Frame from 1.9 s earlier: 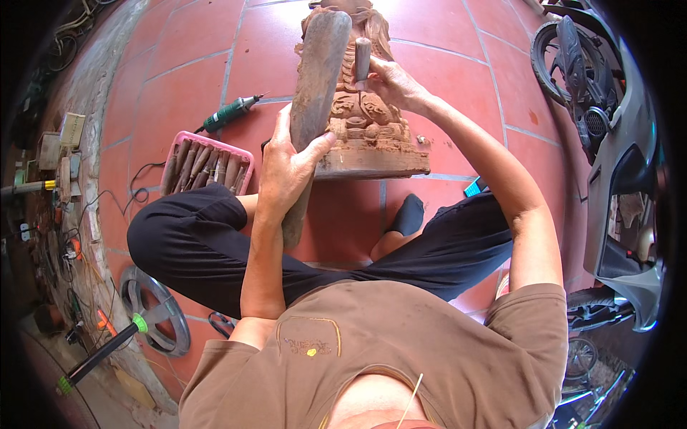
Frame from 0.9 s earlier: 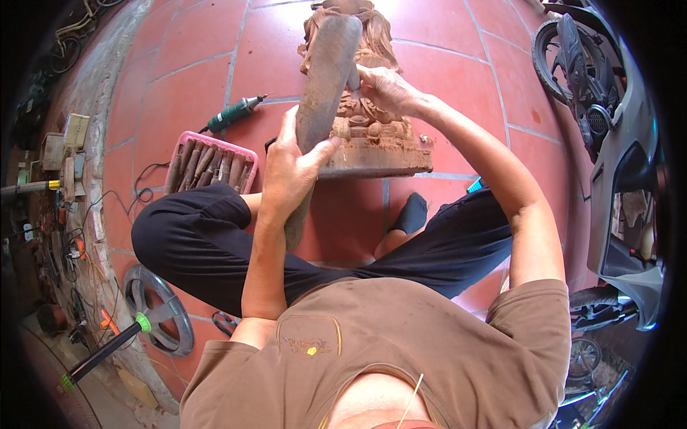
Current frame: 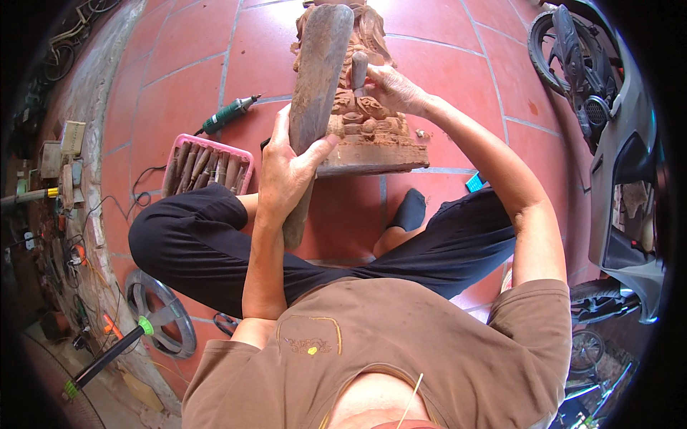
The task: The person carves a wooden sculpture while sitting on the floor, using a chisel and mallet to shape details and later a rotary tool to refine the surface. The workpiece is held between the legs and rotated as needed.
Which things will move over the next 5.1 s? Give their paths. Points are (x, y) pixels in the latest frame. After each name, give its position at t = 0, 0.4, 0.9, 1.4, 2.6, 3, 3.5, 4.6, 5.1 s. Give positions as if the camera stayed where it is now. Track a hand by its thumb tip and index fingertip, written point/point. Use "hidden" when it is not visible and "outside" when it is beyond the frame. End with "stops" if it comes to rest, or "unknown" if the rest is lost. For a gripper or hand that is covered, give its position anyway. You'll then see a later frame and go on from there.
long wooden mallet: (310, 112) (318, 118) (314, 118) (318, 116) (289, 133) (307, 133) (310, 133) (316, 135) (317, 135)
wood-handled chisel: (359, 75) (352, 83) (356, 81) (360, 77) (408, 78) (394, 84) (404, 85) (401, 84) (397, 90)
left hand: (331, 137)/(310, 104) (332, 140)/(307, 107) (330, 141)/(309, 110) (338, 139)/(316, 105) (310, 131)/(297, 122) (321, 120)/(311, 121) (324, 123)/(313, 121) (333, 131)/(318, 122) (334, 129)/(320, 120)
right hand: (363, 88)/(348, 79) (361, 90)/(340, 80) (359, 98)/(349, 91) (358, 91)/(350, 86) (395, 98)/(392, 90) (366, 96)/(372, 88) (374, 92)/(381, 86) stops

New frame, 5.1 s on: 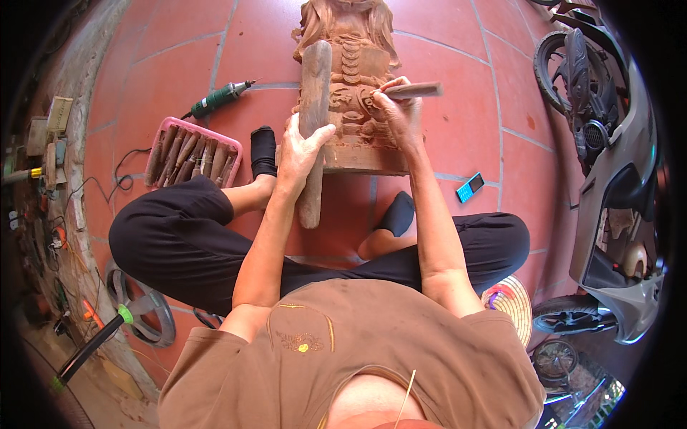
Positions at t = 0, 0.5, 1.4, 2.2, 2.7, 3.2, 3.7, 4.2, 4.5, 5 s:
wood-handled chisel: (403, 92) (410, 100) (410, 89) (407, 86) (408, 87) (412, 82) stops
right hand: (375, 91)/(383, 89) (384, 102)/(389, 101) (377, 91)/(385, 87) (374, 91)/(376, 91) (378, 89)/(380, 89) stops

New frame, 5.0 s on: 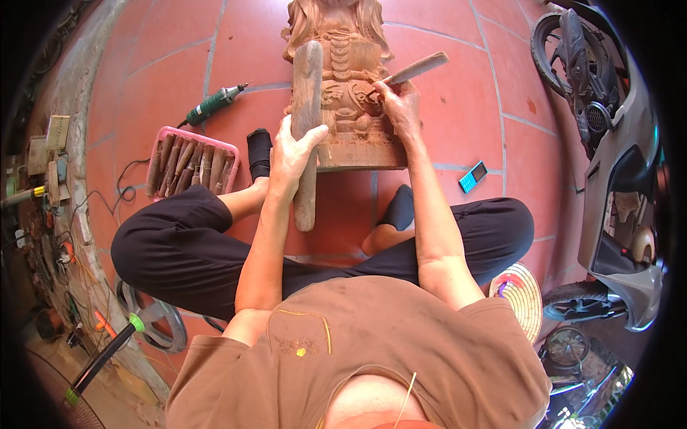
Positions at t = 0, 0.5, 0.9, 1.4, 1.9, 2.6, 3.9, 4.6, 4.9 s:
wood-handled chisel: (405, 74) (395, 71) (407, 69) (401, 71) (401, 66) (393, 58) (388, 59) (383, 57) (397, 56)
right hand: (375, 81)/(379, 82) (367, 81)/(371, 79) (378, 76)/(380, 77) (376, 82)/(381, 82) (377, 78)/(381, 76) (374, 65)/(381, 64) (368, 70)/(373, 67) (367, 70)/(371, 64) (378, 74)/(384, 70)

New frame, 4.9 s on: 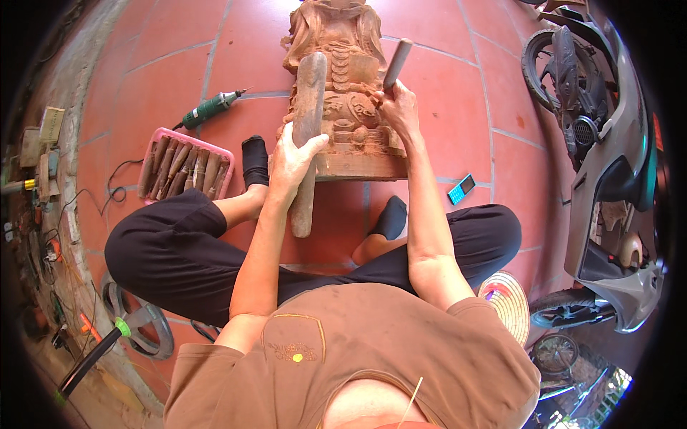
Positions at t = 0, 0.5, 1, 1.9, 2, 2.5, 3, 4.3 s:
wood-handled chisel: (394, 71) (385, 72) (388, 70) (380, 73) (381, 73) (389, 74) (382, 71) (377, 61)
right hand: (375, 88)/(380, 84) (366, 84)/(372, 77) (365, 81)/(370, 80) (361, 86)/(367, 83) (361, 88)/(366, 86) (368, 89)/(371, 88) (364, 84)/(369, 83) (355, 76)/(361, 73)

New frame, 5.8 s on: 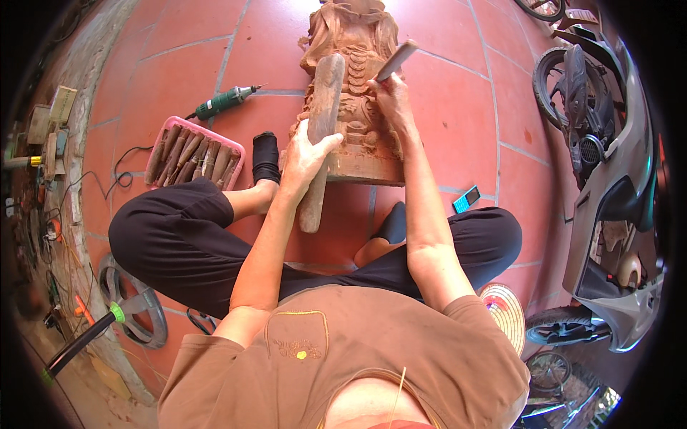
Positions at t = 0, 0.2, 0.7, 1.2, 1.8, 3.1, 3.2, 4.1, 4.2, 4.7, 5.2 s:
long wooden mallet: (320, 139) (318, 139) (320, 138) (323, 138) (319, 136) (308, 122) (306, 119) (318, 135) stops
wood-handled chisel: (391, 66) (367, 61) (380, 59) (412, 73) (401, 78) (397, 81) (396, 81) (397, 68) (394, 67) (398, 67) (384, 69)
left hand: (341, 137)/(323, 123) (339, 136)/(321, 122) (338, 136)/(320, 122) (338, 135)/(323, 123) (338, 131)/(322, 121) (328, 114)/(316, 108) (325, 109)/(312, 103) (339, 131)/(325, 119) stops
right hand: (369, 79)/(372, 79) (353, 84)/(358, 81) (364, 77)/(370, 75) (382, 75)/(383, 78) (373, 84)/(377, 85) (371, 90)/(376, 89) (370, 90)/(375, 89) (372, 80)/(377, 80) (371, 80)/(377, 79) (373, 79)/(378, 77) (365, 84)/(371, 77)

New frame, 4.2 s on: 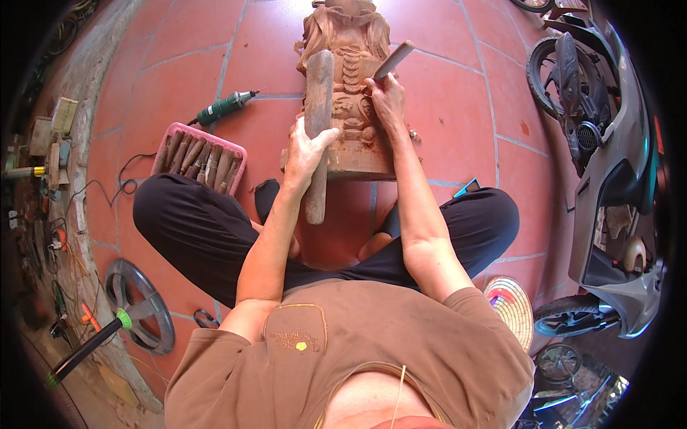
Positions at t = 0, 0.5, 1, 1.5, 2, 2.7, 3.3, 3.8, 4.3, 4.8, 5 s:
wood-handled chisel: (388, 66) (392, 66) (378, 69) (388, 74) (388, 70) (385, 79) (379, 72) (395, 78) (393, 81) (405, 86) (399, 88)
right hand: (366, 80)/(372, 79) (368, 79)/(373, 77) (361, 84)/(366, 77) (367, 84)/(372, 84) (370, 86)/(377, 82) (365, 95)/(370, 91) (363, 90)/(369, 87) (371, 89)/(376, 89) (369, 96)/(377, 95) (378, 97)/(384, 97) (373, 98)/(377, 99)

